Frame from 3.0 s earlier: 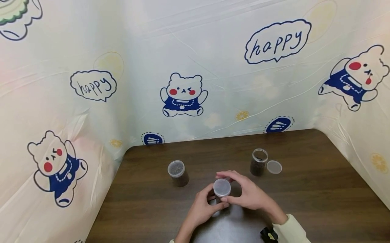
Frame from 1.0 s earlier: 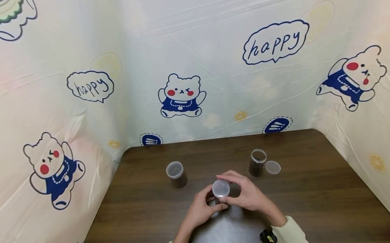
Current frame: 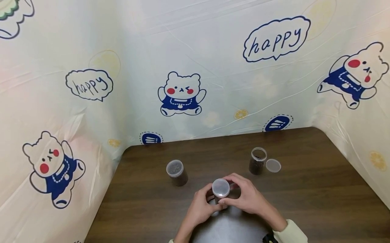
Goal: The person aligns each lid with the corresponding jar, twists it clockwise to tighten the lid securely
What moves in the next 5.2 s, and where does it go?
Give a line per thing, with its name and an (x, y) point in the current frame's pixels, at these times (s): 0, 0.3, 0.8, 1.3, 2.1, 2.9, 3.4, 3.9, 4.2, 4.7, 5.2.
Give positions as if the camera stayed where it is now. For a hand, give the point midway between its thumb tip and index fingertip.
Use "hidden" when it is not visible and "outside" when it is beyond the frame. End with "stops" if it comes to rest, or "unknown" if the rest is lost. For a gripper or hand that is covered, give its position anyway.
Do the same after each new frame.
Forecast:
clear jar of brown beans: (220, 194) (220, 194) (219, 189) (220, 180) (219, 166) stops
round translucent lid: (221, 188) (221, 187) (220, 182) (220, 173) (219, 160) stops
left hand: (219, 197) (220, 196) (219, 192) (217, 183) (216, 169) (214, 168) (214, 168) (212, 165) (211, 159) (220, 155) (237, 152)
right hand: (214, 192) (214, 192) (214, 187) (214, 178) (214, 162) (213, 161) (213, 161) (215, 160) (216, 158) (228, 153) (250, 147)

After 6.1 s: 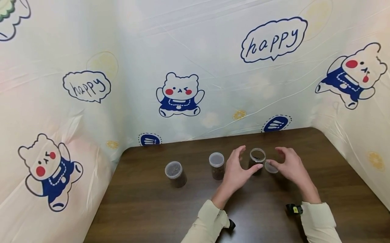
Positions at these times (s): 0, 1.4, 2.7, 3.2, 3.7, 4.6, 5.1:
clear jar of black beans: (257, 160) (257, 161) (242, 170) (226, 185) (218, 195) stops
round translucent lid: (272, 166) (272, 166) (255, 170) (245, 184) (241, 195) stops
left hand: (248, 155) (255, 158) (242, 167) (229, 182) (220, 190) stops
right hand: (266, 155) (265, 166) (246, 171) (238, 185) (233, 196) stops

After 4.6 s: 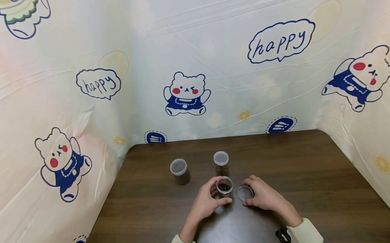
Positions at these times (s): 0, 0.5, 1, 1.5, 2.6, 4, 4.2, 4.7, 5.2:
round translucent lid: (246, 193) (245, 193) (247, 181) (247, 178) (237, 176) (224, 183) stops
right hand: (236, 196) (237, 195) (239, 184) (237, 180) (227, 177) (215, 186) stops

